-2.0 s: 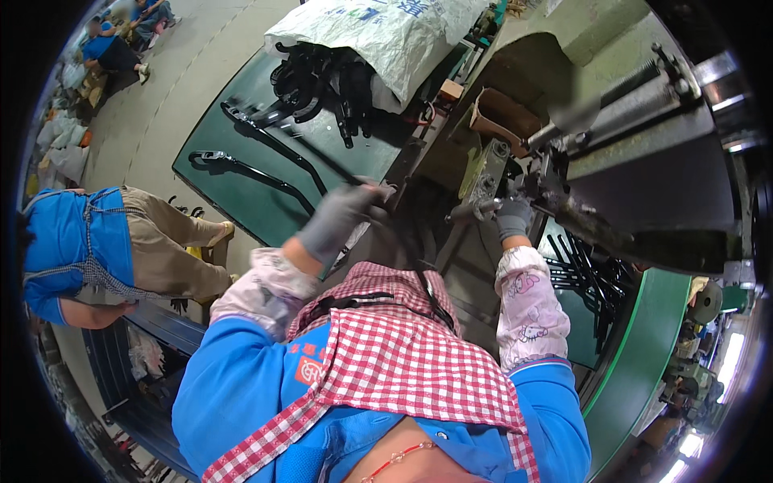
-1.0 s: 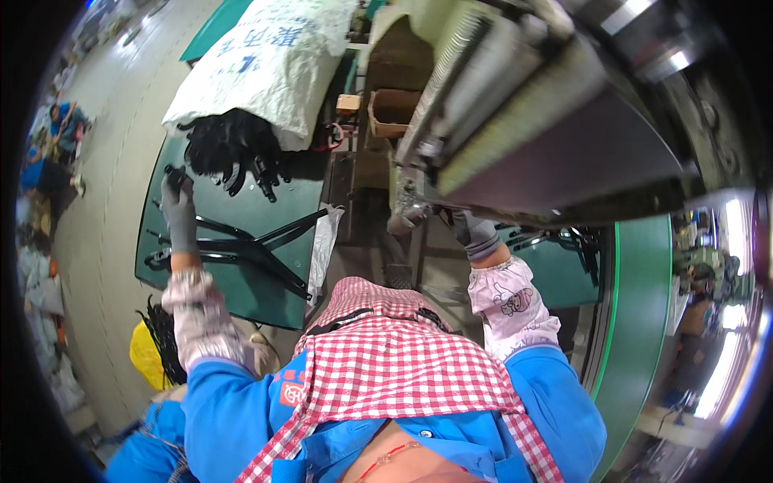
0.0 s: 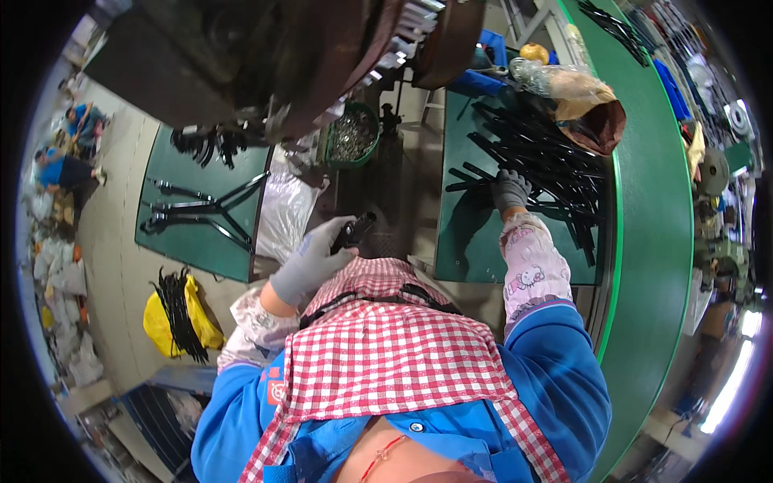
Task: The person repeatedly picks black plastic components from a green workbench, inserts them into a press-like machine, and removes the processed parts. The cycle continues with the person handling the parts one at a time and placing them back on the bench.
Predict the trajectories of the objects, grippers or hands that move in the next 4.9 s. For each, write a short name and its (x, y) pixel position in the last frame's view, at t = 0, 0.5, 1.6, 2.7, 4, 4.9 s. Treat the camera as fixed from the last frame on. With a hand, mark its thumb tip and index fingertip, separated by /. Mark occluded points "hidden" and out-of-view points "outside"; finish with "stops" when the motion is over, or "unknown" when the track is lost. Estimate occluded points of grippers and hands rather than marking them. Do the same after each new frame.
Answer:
black plastic lever handle: (350, 233) (284, 218) (278, 145) (251, 103) (165, 191) (165, 191)
black bent tube: (505, 182) (387, 193) (383, 159) (368, 216) (221, 200) (221, 200)
black plastic lever handle: hidden hidden hidden hidden (212, 146) (313, 251)
left hand: (356, 254)/(355, 223) (290, 239)/(283, 202) (282, 159)/(287, 134) (372, 259)/(386, 259) (233, 156)/(238, 143) (326, 267)/(319, 244)
right hand: (491, 184)/(500, 174) (378, 211)/(377, 187) (344, 168)/(363, 153) (385, 138)/(389, 126) (330, 161)/(335, 150) (438, 141)/(450, 132)

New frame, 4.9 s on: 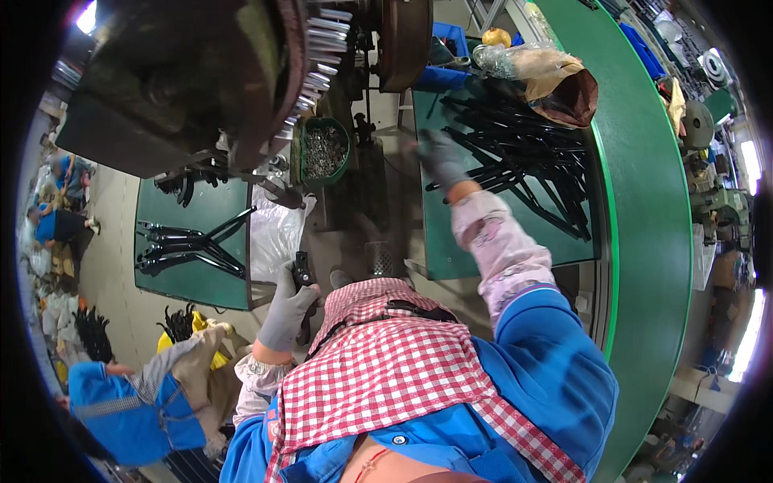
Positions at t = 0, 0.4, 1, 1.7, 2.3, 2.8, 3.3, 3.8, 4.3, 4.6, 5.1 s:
black plastic lever handle: (302, 273) (317, 270) (262, 249) (238, 177) (245, 171) (204, 163) (136, 208) (147, 243) hidden hidden hidden
black bent tube: hidden (495, 169) (345, 217) (314, 164) (341, 170) (353, 238) (233, 217) (207, 234) (207, 234) hidden hidden
black plastic lever handle: hidden hidden hidden hidden hidden hidden hidden hidden (198, 175) (218, 221) (300, 269)
left hand: (316, 286)/(307, 266) (321, 281)/(318, 259) (268, 271)/(263, 237) (251, 190)/(250, 167) (258, 182)/(260, 163) (359, 258)/(374, 258) (223, 211)/(237, 215) (202, 186)/(202, 165) (206, 172)/(203, 162) (207, 221)/(213, 210) (283, 249)/(298, 243)
right hand: (407, 144)/(419, 132) (485, 174)/(487, 166) (333, 233)/(332, 212) (290, 179)/(290, 146) (305, 180)/(333, 175) (339, 138)/(352, 127) (363, 145)/(359, 128) (375, 170)/(380, 160) (314, 172)/(306, 162) (276, 167)/(266, 151) (303, 134)/(305, 136)

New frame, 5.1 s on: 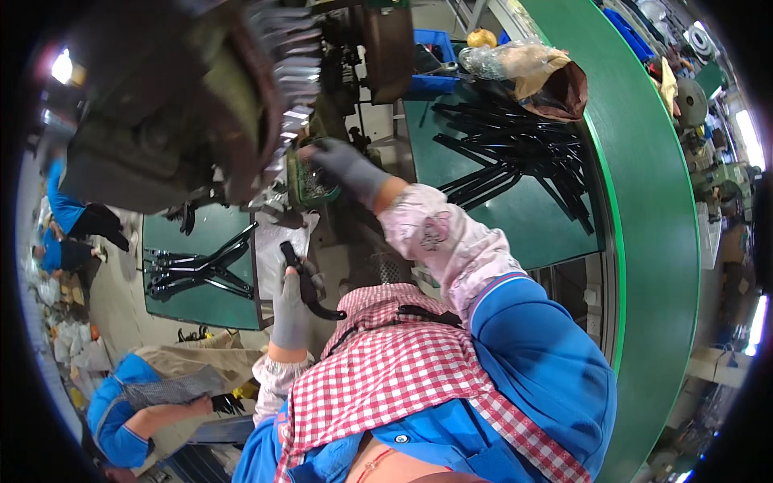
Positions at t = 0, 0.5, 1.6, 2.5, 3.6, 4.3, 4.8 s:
black plastic lever handle: (306, 284) (320, 299) (268, 264) (246, 189) (154, 267) (158, 267) hidden
black bent tube: hidden (522, 171) (337, 226) (335, 208) (203, 264) hidden hidden
black plastic lever handle: hidden hidden hidden hidden hidden (216, 189) (253, 244)
left hand: (287, 266)/(302, 259) (337, 302)/(332, 284) (276, 275)/(263, 250) (258, 194)/(256, 167) (194, 255)/(204, 264) (228, 194)/(226, 181) (237, 234)/(242, 222)
right hand: (299, 154)/(302, 155) (522, 158)/(532, 173) (329, 237)/(343, 221) (316, 216)/(340, 206) (365, 174)/(368, 158) (293, 200)/(287, 191) (285, 184)/(287, 167)

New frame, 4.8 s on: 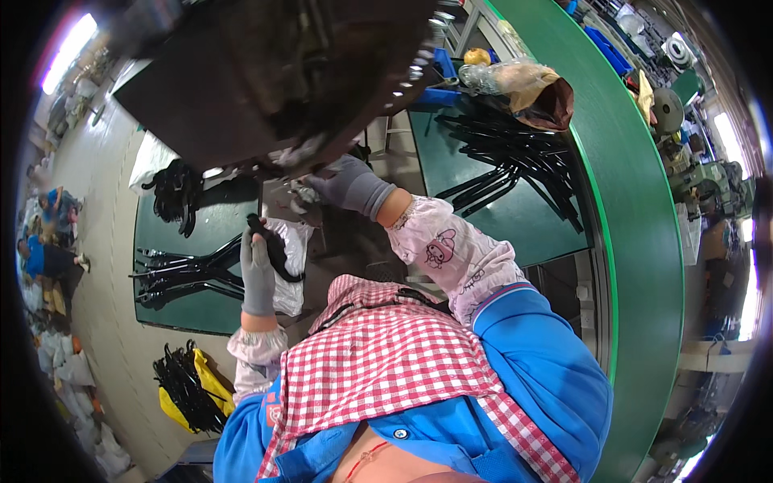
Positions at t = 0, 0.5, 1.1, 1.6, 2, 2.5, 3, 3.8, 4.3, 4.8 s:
black plastic lever handle: (269, 244) (345, 278) (351, 231) (294, 236) (270, 190) (276, 174) (275, 153) (147, 261) hidden hidden
black bent tube: hidden (506, 169) (459, 201) (367, 219) (349, 173) (376, 225) (376, 256) (208, 260) hidden hidden
black plastic lever handle: hidden hidden hidden hidden hidden hidden hidden hidden (192, 223) (297, 293)
left hand: (254, 233)/(257, 222) (352, 285)/(344, 265) (361, 248)/(355, 215) (299, 252)/(293, 222) (281, 201)/(273, 181) (285, 195)/(280, 165) (405, 279)/(412, 292) (212, 255)/(217, 269) (194, 223)/(188, 217) (273, 301)/(286, 294)
right hand: (309, 182)/(309, 166) (494, 162)/(493, 156) (442, 210)/(441, 193) (335, 240)/(356, 223) (316, 190)/(319, 164) (322, 202)/(332, 213) (356, 166)/(366, 161) (367, 182)/(367, 161) (317, 185)/(308, 188) (294, 188)/(303, 181)

